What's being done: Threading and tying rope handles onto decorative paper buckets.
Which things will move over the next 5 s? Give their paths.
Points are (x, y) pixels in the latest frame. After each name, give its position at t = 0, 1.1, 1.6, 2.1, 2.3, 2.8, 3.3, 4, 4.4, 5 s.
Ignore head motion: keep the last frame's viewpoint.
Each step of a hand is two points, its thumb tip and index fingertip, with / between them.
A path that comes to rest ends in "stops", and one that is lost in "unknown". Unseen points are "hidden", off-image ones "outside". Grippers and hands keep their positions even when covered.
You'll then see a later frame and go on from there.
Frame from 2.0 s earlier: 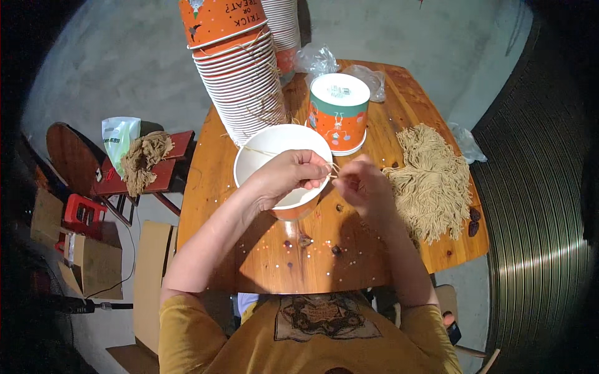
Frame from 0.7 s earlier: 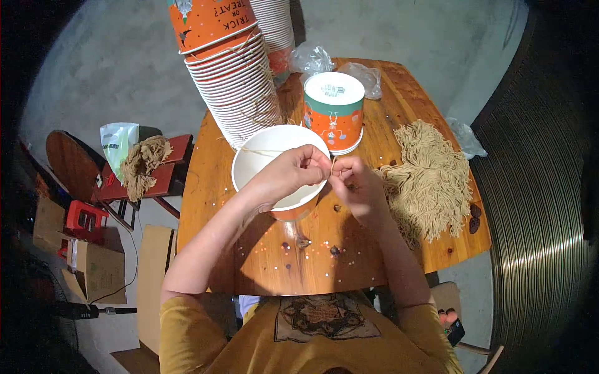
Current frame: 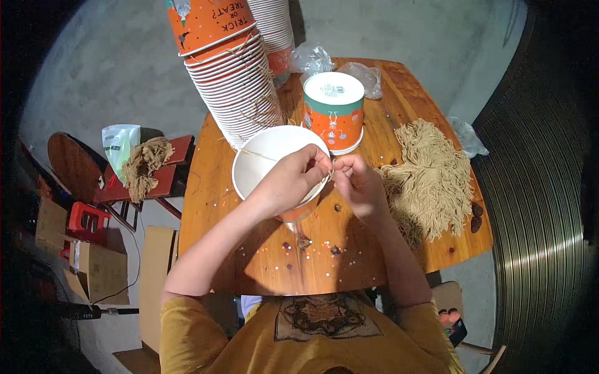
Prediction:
left hand: (324, 173)/(324, 171) (324, 165)/(326, 162) (330, 179)/(331, 173) (332, 170)/(333, 172) (333, 170)/(334, 170) (332, 174)/(336, 172) (330, 178)/(333, 168) (331, 181)/(332, 162) (328, 177)/(332, 159) (320, 173)/(321, 164)
right hand: (337, 177)/(337, 169) (341, 179)/(323, 168) (345, 161)/(333, 151) (343, 178)/(344, 174) (341, 181)/(344, 178) (332, 188)/(338, 186) (339, 186)/(341, 183) (340, 182)/(346, 179) stops

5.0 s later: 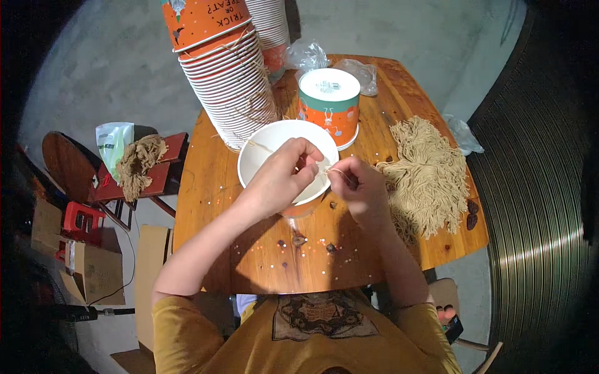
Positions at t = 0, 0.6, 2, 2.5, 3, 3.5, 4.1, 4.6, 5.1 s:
left hand: (316, 170)/(316, 160) (321, 173)/(315, 169) (319, 177)/(316, 174) (319, 172)/(316, 172) (321, 171)/(319, 172) (317, 169)/(315, 171) (318, 170)/(314, 161) stops

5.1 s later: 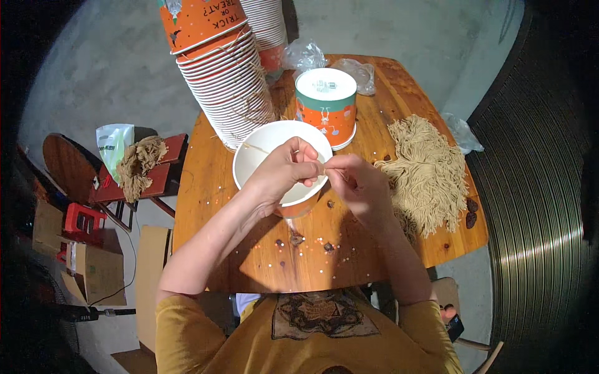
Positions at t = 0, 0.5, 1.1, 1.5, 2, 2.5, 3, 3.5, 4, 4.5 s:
left hand: (319, 170)/(314, 157) (319, 171)/(314, 158) (327, 175)/(324, 163) (320, 178)/(321, 160) (318, 177)/(318, 163) (316, 174)/(317, 160) (315, 176)/(319, 163) (315, 178)/(317, 168) (310, 177)/(307, 173) (319, 182)/(317, 180)
right hand: (333, 176)/(334, 164) (334, 176)/(333, 168) (336, 166)/(335, 173) (334, 173)/(334, 171) (334, 176)/(337, 172) (327, 178)/(329, 176) (331, 173)/(331, 169) stops

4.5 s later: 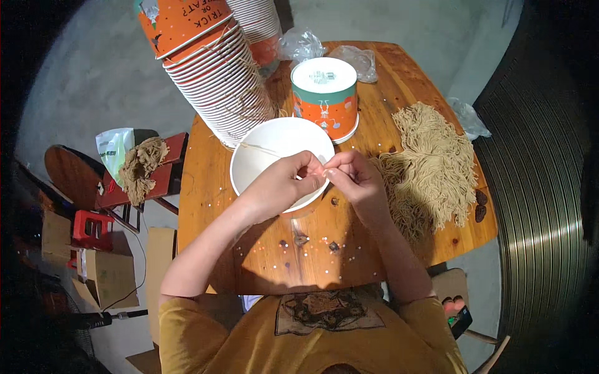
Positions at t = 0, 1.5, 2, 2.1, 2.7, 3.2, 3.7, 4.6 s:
tan twine rope handle: (322, 171) (331, 155) (338, 150) (337, 152) (327, 159) (340, 153) (339, 160) (333, 158)
left hand: (320, 182)/(318, 180) (333, 185)/(327, 178) (324, 182)/(327, 172) (324, 178)/(327, 172) (335, 166)/(337, 169) (335, 161)/(338, 163) (340, 161)/(339, 161) (331, 166)/(327, 151)
right hand: (331, 171)/(331, 169) (346, 132)/(339, 134) (366, 128)/(355, 128) (361, 132)/(352, 130) (319, 143)/(314, 143) (344, 170)/(351, 164) (334, 179)/(345, 174) (346, 163)/(350, 160)

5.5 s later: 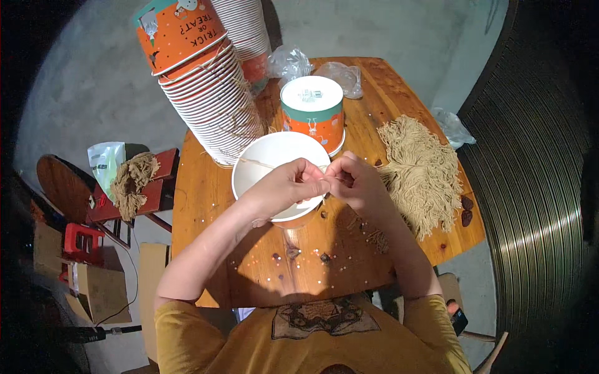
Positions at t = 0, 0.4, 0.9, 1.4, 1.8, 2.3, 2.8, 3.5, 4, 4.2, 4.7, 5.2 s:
left hand: (327, 185)/(321, 181) (325, 191)/(320, 180) (313, 185)/(311, 180) (318, 186)/(310, 182) (315, 185)/(312, 171) (317, 182)/(309, 162) (315, 182)/(308, 164) (315, 182)/(310, 180) (319, 186)/(312, 183) (312, 181)/(311, 180) (319, 192)/(312, 188) (323, 185)/(316, 186)
right hand: (329, 180)/(335, 178) (329, 180)/(334, 180) (328, 183)/(334, 182) (329, 182)/(334, 181) (327, 184)/(332, 181) (328, 183)/(331, 177) (328, 182)/(331, 180) (326, 179)/(327, 185) (328, 181)/(327, 188) (326, 181)/(324, 186) (329, 180)/(326, 184) (330, 181)/(328, 179)

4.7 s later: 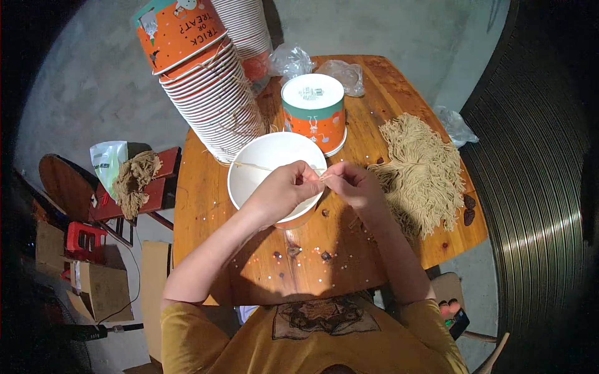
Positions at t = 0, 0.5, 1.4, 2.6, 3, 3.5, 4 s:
right hand: (329, 178)/(326, 181) (330, 179)/(328, 176) (331, 181)/(333, 179) (333, 176)/(336, 179) (335, 175)/(335, 178) (347, 167)/(338, 173) (333, 187)/(337, 179)

